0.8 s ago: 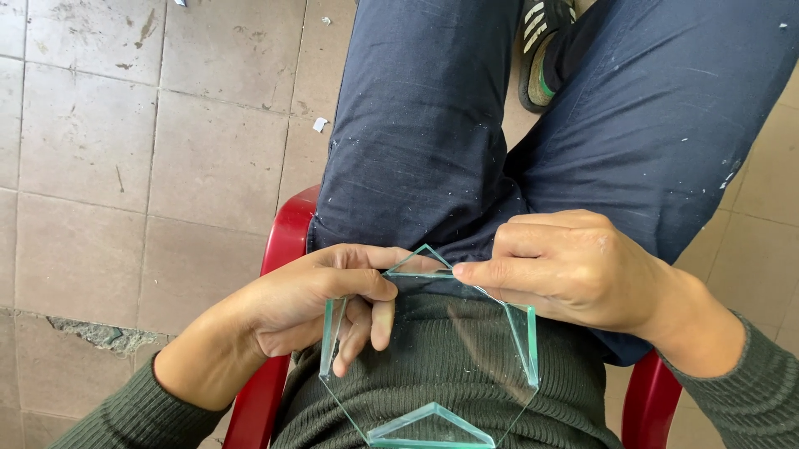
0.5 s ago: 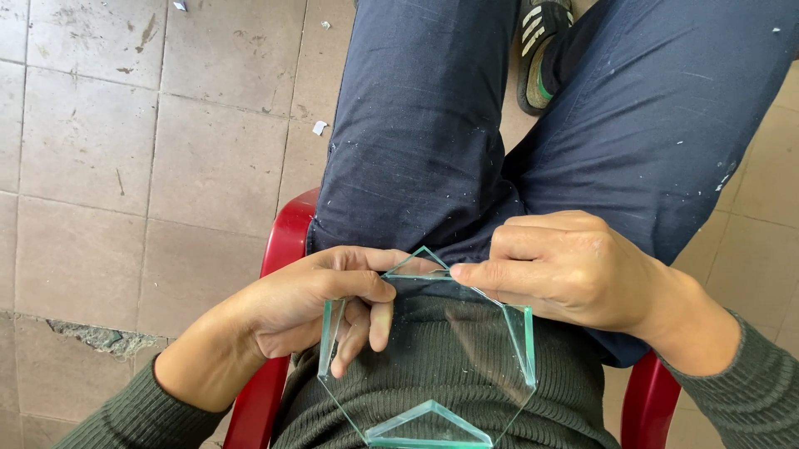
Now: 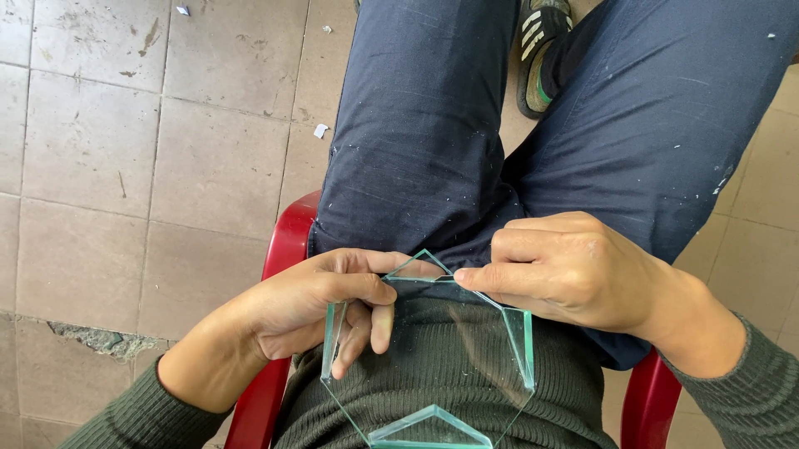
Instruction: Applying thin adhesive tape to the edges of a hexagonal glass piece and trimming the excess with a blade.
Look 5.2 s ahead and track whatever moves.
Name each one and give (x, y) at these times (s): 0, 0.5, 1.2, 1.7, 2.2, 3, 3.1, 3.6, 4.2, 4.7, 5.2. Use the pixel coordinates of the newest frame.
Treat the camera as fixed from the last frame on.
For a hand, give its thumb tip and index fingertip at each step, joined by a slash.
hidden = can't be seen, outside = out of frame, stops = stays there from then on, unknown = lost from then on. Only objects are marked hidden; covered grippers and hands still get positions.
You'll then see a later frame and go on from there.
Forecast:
clear polygonal glass piece with triangular sides: (428, 359) (428, 360) (411, 310) (405, 305) (402, 302) (390, 303) (387, 310) (392, 345) (400, 348) (403, 357) (402, 358)
small thin metal blade: (448, 277) (448, 278) (443, 240) (442, 248) (439, 251) (448, 263) (460, 256) (440, 264) (435, 263) (422, 273) (423, 273)
left hand: (392, 297)/(444, 278) (393, 297)/(444, 277) (415, 202)/(388, 248) (420, 196)/(433, 251) (418, 199)/(433, 246) (415, 206)/(447, 259) (404, 213)/(445, 260) (373, 249)/(432, 266) (356, 264)/(426, 263) (355, 273)/(414, 268) (348, 281)/(412, 266)
right hand: (476, 281)/(463, 277) (482, 281)/(465, 274) (474, 246)/(456, 242) (471, 250)/(455, 245) (471, 252)/(457, 248) (482, 264)/(472, 263) (493, 263)/(482, 260) (465, 269)/(465, 270) (471, 269)/(452, 262) (448, 285)/(436, 274) (449, 279)/(435, 270)

